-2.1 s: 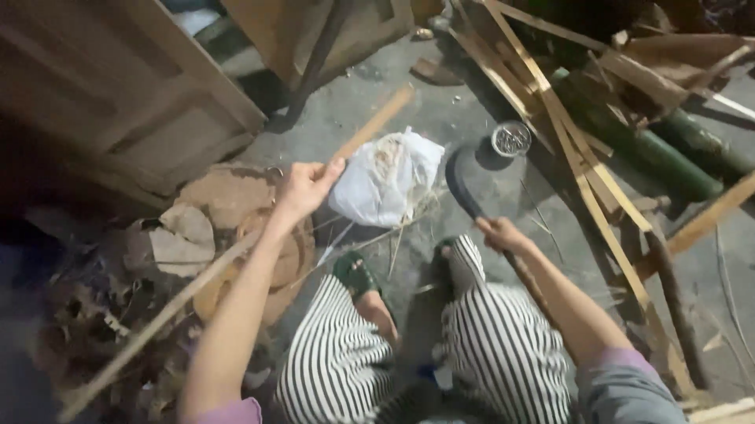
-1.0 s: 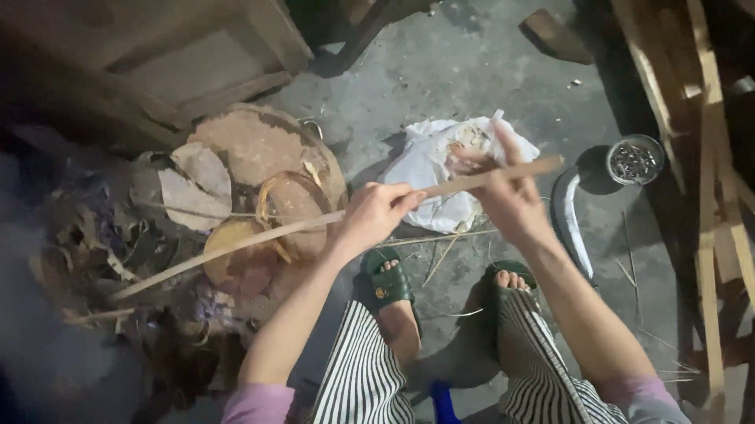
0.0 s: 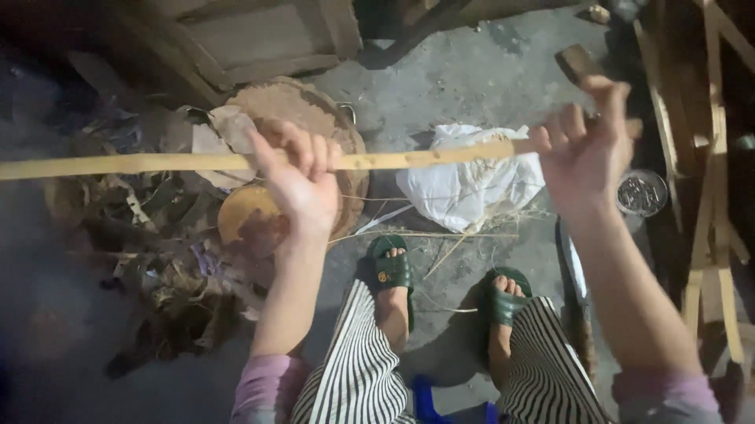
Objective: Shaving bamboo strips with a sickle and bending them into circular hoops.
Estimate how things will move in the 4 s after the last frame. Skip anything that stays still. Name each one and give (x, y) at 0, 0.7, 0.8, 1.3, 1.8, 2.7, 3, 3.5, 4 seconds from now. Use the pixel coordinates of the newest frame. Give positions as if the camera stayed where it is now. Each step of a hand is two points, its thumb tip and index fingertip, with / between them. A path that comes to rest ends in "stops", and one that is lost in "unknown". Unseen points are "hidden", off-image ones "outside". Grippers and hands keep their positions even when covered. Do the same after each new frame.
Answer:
flat bamboo strip: (265, 161) (379, 158) (374, 156) (413, 174) (394, 169) (394, 180) (408, 161) (431, 199) (426, 189)
left hand: (243, 131)/(285, 140) (381, 158)/(385, 170) (374, 165)/(376, 165) (412, 186)/(408, 195) (386, 174)/(383, 189) (383, 157)/(410, 171) (457, 233)/(439, 185) (431, 212)/(443, 241) (416, 200)/(427, 231)
right hand: (628, 84)/(598, 84) (477, 166)/(458, 128) (467, 170)/(442, 136) (484, 154)/(436, 106) (483, 170)/(467, 131) (486, 169)/(488, 166) (464, 160)/(461, 151) (467, 186)/(476, 185) (490, 178)/(484, 167)

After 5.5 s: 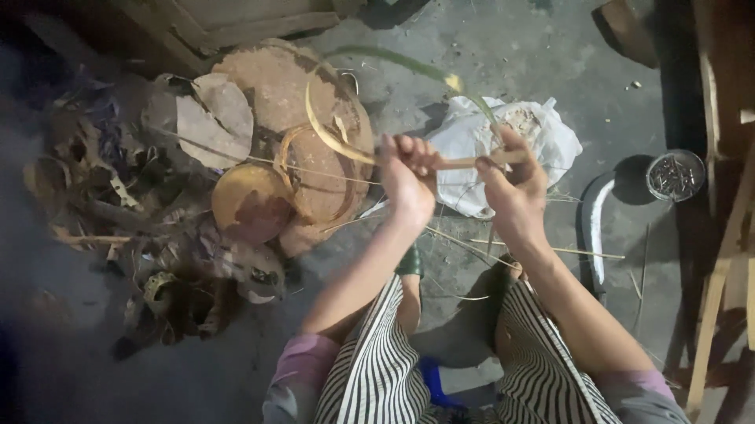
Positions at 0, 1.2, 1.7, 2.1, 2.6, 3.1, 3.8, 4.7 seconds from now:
flat bamboo strip: (314, 73) (409, 159) (399, 173) (394, 183) (408, 197) (383, 164) (375, 167) (382, 174)
left hand: (380, 133)/(402, 149) (458, 152)/(468, 140) (453, 159)/(463, 154) (452, 161)/(459, 158) (443, 137)/(462, 151) (506, 228)/(503, 191) (480, 222)/(477, 216) (486, 215)/(478, 205)
right hand: (479, 165)/(497, 132) (513, 166)/(498, 147) (488, 180)/(478, 194) (501, 167)/(470, 183) (520, 152)/(479, 161) (543, 131)/(503, 116) (525, 142)/(506, 128) (524, 160)/(497, 162)

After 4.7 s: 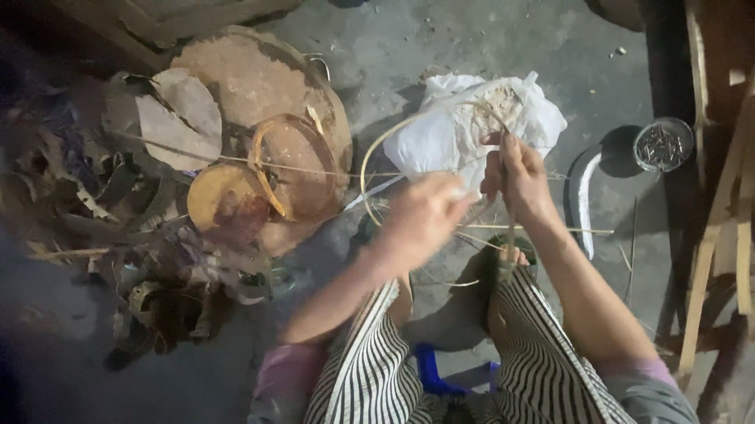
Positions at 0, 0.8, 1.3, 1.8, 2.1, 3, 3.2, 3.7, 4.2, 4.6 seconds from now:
flat bamboo strip: (365, 163) (394, 209) (398, 237) (396, 242) (396, 151) (396, 158) (405, 132) (393, 139) (376, 137) (379, 142)
left hand: (472, 199)/(464, 189) (459, 166)/(455, 204) (452, 210)/(441, 228) (459, 207)/(442, 227) (432, 105)/(462, 125) (419, 114)/(423, 136) (410, 145)/(429, 134) (384, 145)/(408, 171) (362, 153)/(394, 167) (365, 155)/(395, 175)
right hand: (510, 138)/(482, 142) (467, 185)/(454, 127) (454, 226)/(438, 186) (433, 220)/(430, 158) (556, 95)/(530, 98) (532, 132)/(526, 163) (568, 109)/(541, 152) (572, 118)/(537, 155) (549, 119)/(511, 129) (550, 131)/(514, 155)

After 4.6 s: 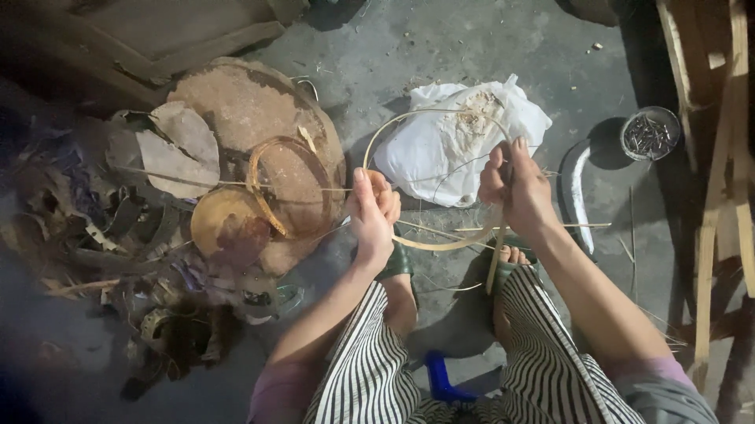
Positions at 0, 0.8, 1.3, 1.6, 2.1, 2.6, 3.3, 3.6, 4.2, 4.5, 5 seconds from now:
flat bamboo strip: (366, 159) (380, 154) (385, 170) (381, 177) (378, 182) (372, 190) (341, 231) (365, 180) (376, 165) (376, 169) (371, 177)
left hand: (353, 172)/(384, 189) (370, 167)/(396, 177) (387, 150)/(408, 170) (395, 156)/(387, 184) (382, 152)/(403, 184) (381, 158)/(372, 171) (415, 132)/(425, 152) (395, 152)/(403, 158) (421, 133)/(411, 130) (416, 134)/(412, 134) (515, 287)/(524, 292)
right hand: (529, 137)/(497, 162) (544, 120)/(519, 158) (543, 125)/(520, 166) (537, 129)/(520, 171) (539, 133)/(521, 174) (533, 138)/(513, 181) (471, 158)/(468, 197) (557, 129)/(533, 171) (546, 139)/(521, 182) (544, 140)/(520, 181) (494, 161)/(499, 182)

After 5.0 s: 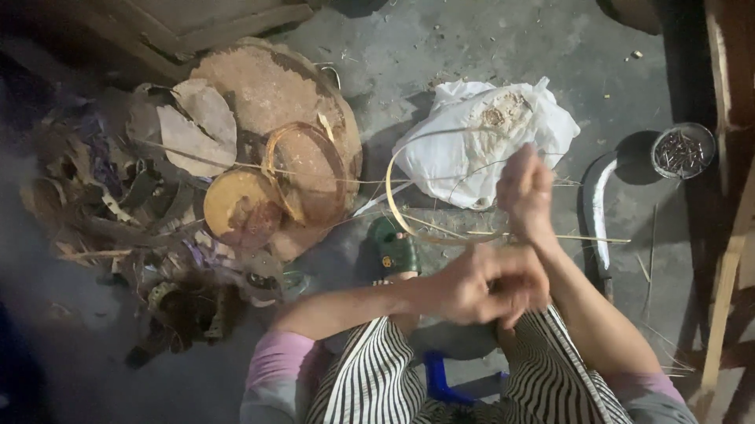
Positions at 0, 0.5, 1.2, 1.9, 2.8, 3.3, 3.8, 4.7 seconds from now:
flat bamboo strip: (389, 171) (408, 156) (415, 159) (417, 146) (590, 145) (583, 139) (488, 144) (424, 173)
thin metal wire: (484, 167) (484, 167) (484, 167) (484, 167) (518, 152) (516, 153) (471, 104) (431, 110)
left hand: (533, 296)/(543, 303) (400, 161)/(390, 132) (458, 168)/(458, 178) (432, 142)/(419, 153) (470, 166)/(472, 162) (467, 171)/(469, 162) (433, 142)/(430, 140) (376, 148)/(378, 141)
right hand: (517, 162)/(521, 184) (586, 131)/(560, 177) (555, 157)/(525, 189) (605, 143)/(572, 189) (703, 159)/(672, 178) (679, 153)/(655, 175) (653, 138)/(594, 142) (551, 135)/(528, 165)

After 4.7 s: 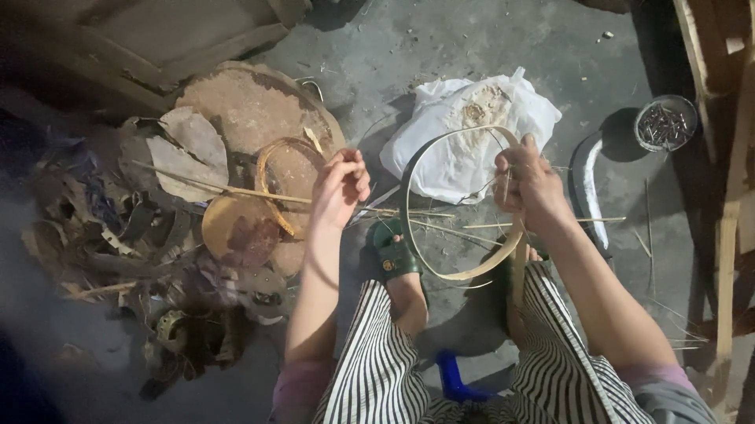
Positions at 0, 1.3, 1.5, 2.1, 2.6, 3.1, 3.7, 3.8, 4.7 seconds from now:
flat bamboo strip: (406, 183) (520, 141) (471, 151) (421, 154) (419, 159) (416, 163) (407, 168) (407, 169) (405, 182)
thin metal wire: (395, 124) (447, 96) (450, 95) (466, 90) (473, 109) (474, 121) (466, 125) (463, 126) (470, 135)
left hand: (356, 162)/(358, 155) (306, 154)/(283, 164) (336, 171)/(316, 155) (419, 147)/(417, 135) (416, 183)/(421, 159) (417, 181)/(417, 166) (413, 171)/(416, 163) (410, 172)/(415, 165) (403, 177)/(423, 172)
right hand: (524, 134)/(505, 165) (536, 140)/(511, 157) (546, 135)/(510, 151) (570, 141)/(527, 154) (577, 141)/(532, 154) (562, 133)/(534, 163) (542, 140)/(521, 172) (541, 138)/(520, 171) (546, 136)/(509, 163)

